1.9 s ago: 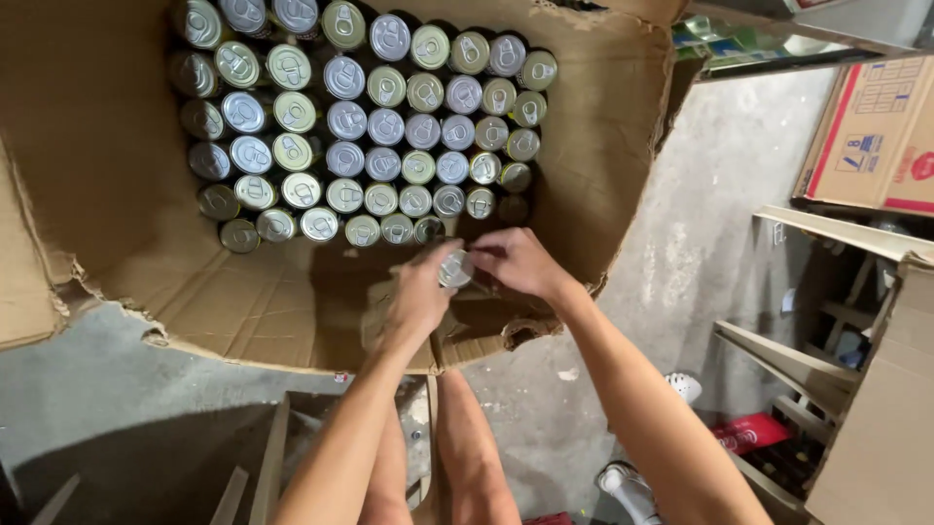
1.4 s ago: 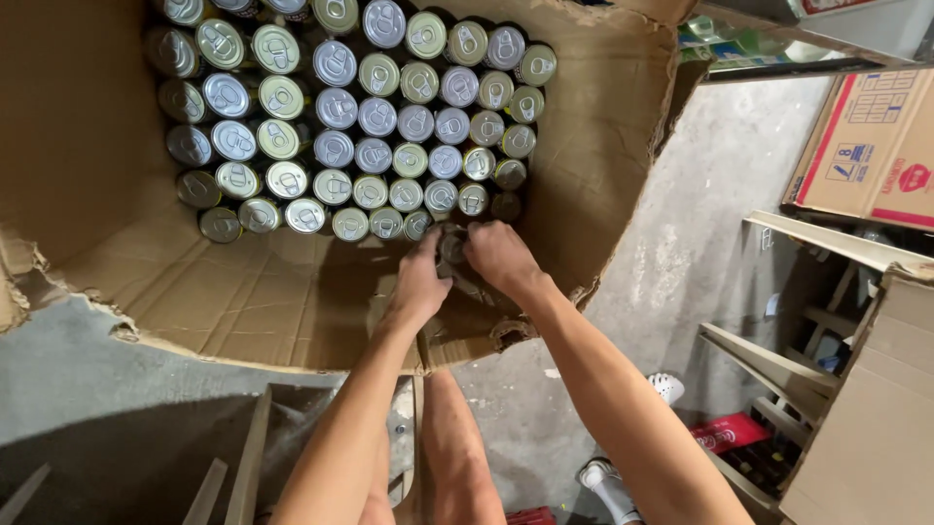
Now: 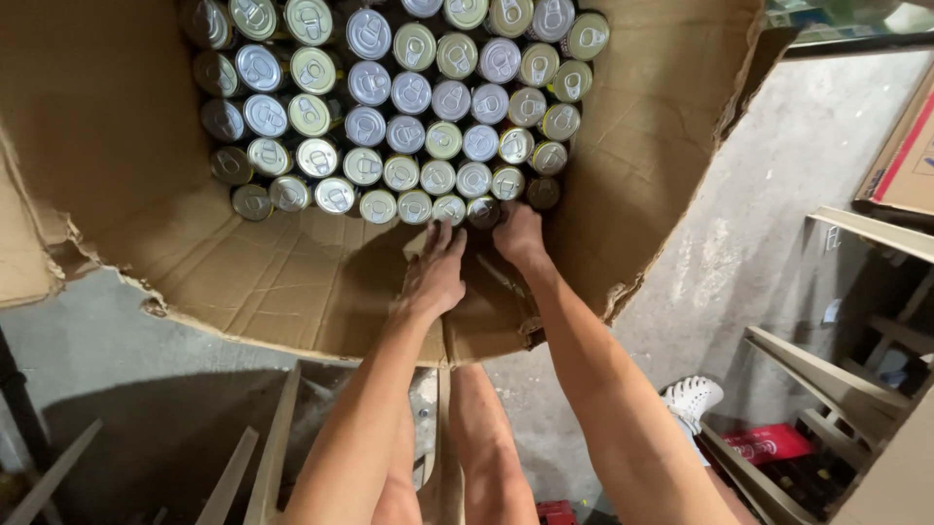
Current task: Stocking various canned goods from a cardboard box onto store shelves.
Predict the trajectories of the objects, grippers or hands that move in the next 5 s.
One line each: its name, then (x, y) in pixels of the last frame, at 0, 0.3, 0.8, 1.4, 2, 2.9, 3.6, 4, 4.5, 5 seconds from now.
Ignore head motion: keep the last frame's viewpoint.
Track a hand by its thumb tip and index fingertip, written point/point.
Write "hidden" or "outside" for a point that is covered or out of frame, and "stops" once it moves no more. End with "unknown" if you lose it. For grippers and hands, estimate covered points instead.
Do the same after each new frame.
left hand: (457, 283)/(460, 231) (468, 275)/(475, 232) (472, 267)/(459, 235) unknown
right hand: (505, 221)/(499, 208) (504, 241)/(504, 205) (548, 255)/(536, 215) unknown

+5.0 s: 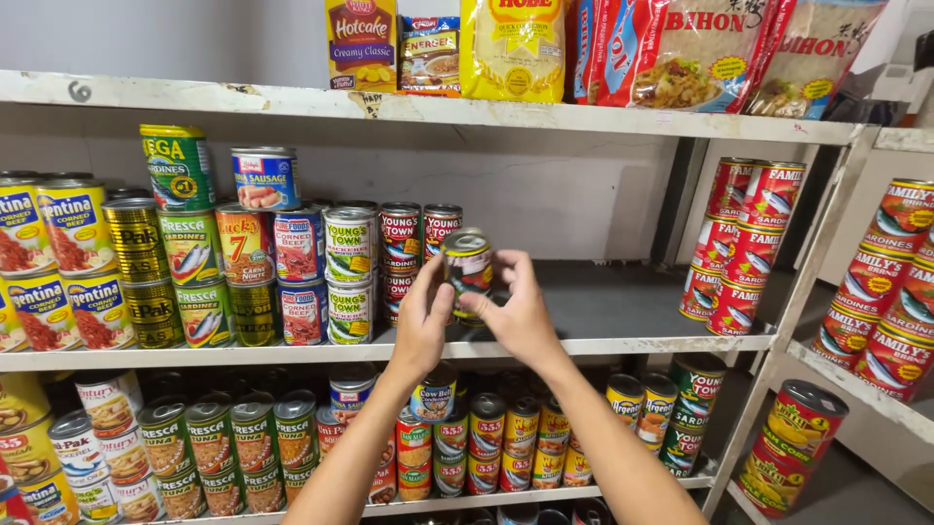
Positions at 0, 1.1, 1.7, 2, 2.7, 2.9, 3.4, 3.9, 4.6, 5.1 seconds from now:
black Family's sardine can: (468, 271) (432, 376) outside outside hidden hidden hidden hidden hidden outside
black Family's sardine can: (467, 312) (516, 312) outside outside hidden hidden hidden hidden hidden hidden
left hand: (452, 286)/(447, 255) (389, 337)/(447, 347) (408, 489)/(479, 519) outside unknown
right hand: (464, 294)/(491, 254) (511, 307)/(523, 273) outside/(564, 518) outside unknown

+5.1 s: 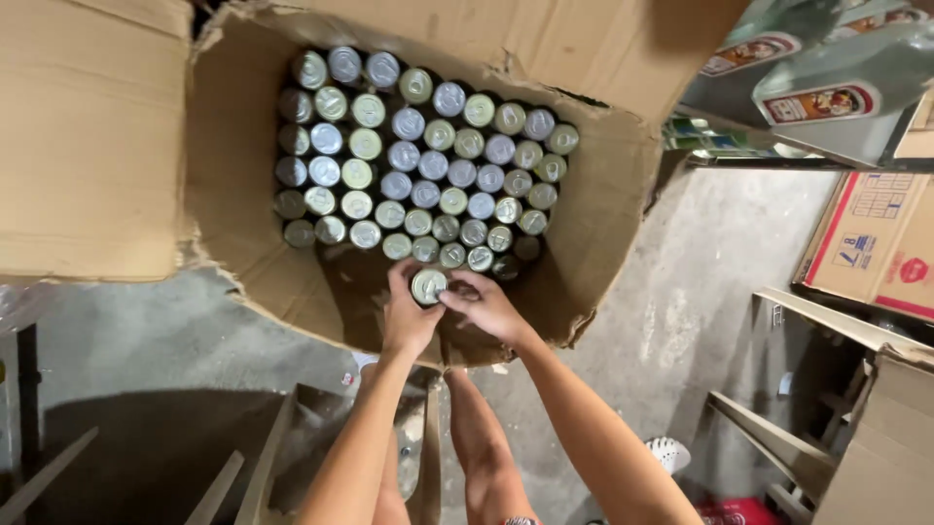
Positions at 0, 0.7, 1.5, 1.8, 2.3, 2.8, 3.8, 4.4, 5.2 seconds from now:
black Family's sardine can: (429, 287) (326, 247) (245, 177) (243, 146) (258, 134) (302, 58) (303, 50) (303, 50) hidden
left hand: (444, 299)/(414, 260) (336, 281)/(316, 253) (270, 237)/(295, 232) (268, 225)/(289, 222) (280, 231)/(297, 227) (277, 213)/(292, 207) (267, 201)/(286, 193) (97, 249)/(153, 207) unknown
right hand: (444, 292)/(446, 275) (327, 272)/(340, 231) (246, 196)/(265, 161) (246, 164)/(256, 131) (259, 154)/(273, 119) (307, 75)/(315, 44) (321, 91)/(347, 82) (285, 207)/(276, 228) unknown

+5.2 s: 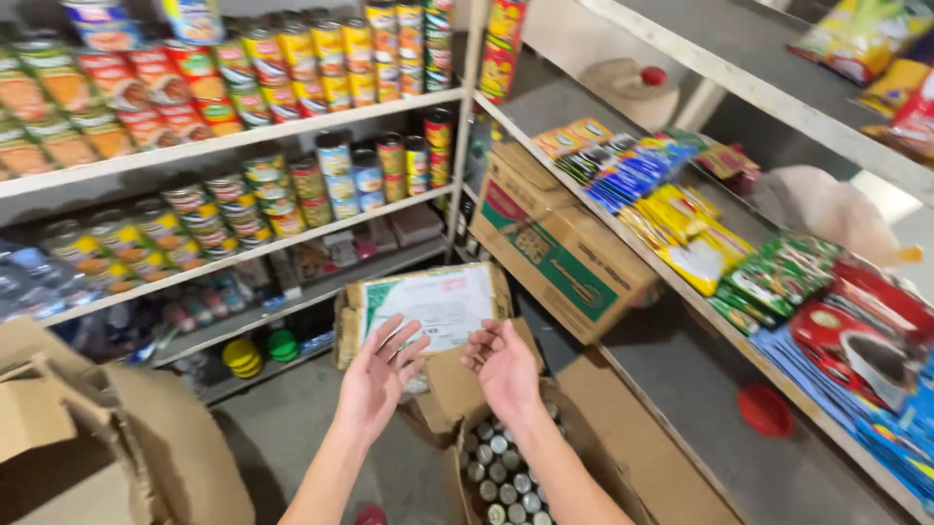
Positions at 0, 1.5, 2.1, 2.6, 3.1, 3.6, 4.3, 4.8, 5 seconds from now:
red Young's Town sardine can: hidden outside outside outside outside outside outside (169, 69) (266, 142)
red Family sardine can: hidden outside outside outside outside outside outside (303, 94) (376, 170)
left hand: (374, 329)/(401, 312) (127, 12)/outside outside outside outside outside outside (152, 67)/(224, 77) (281, 148)/(313, 146)
right hand: (511, 324)/(487, 326) outside outside outside outside outside outside (297, 35)/(274, 39) (365, 125)/(357, 122)

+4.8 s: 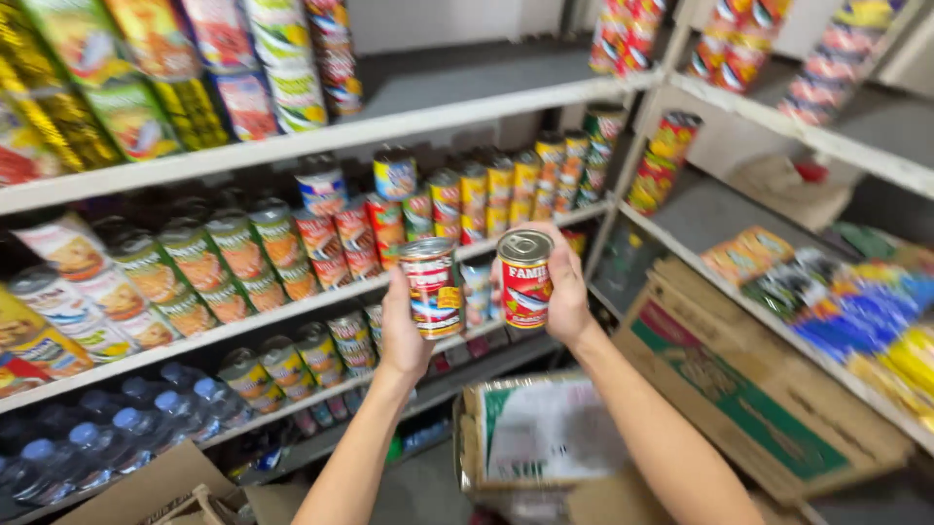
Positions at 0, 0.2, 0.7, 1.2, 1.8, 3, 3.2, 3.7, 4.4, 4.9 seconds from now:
red Young's Town sardine can: (433, 289) (521, 357) outside outside outside outside outside outside outside outside
red Family sardine can: (525, 277) (603, 360) outside outside outside outside stops
left hand: (393, 268)/(451, 267) (504, 338)/(524, 325) outside/(764, 515) outside outside outside outside outside outside outside
right hand: (565, 247)/(516, 235) (643, 345)/(593, 314) outside outside outside outside outside outside outside outside

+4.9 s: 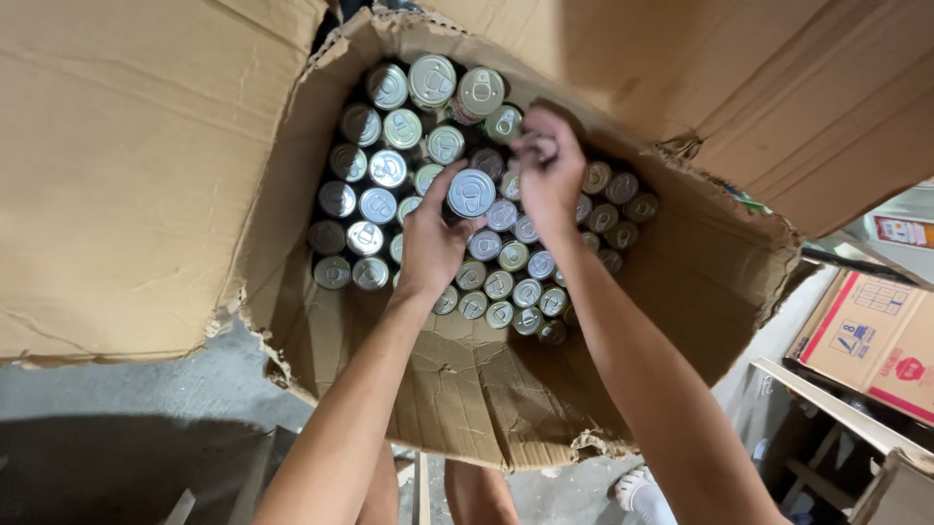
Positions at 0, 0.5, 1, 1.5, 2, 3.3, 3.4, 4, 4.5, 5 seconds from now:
red Young's Town sardine can: (470, 194) (506, 158) (522, 124) (524, 122) (524, 122) hidden hidden hidden hidden hidden
left hand: (482, 223)/(464, 161) (483, 195)/(462, 118) (481, 200)/(475, 137) (482, 200)/(479, 142) (408, 334)/(373, 201) unknown
right hand: (526, 155)/(532, 116) (504, 189)/(516, 131) (521, 148)/(535, 94) (530, 167)/(553, 126) (443, 275)/(438, 232) unknown

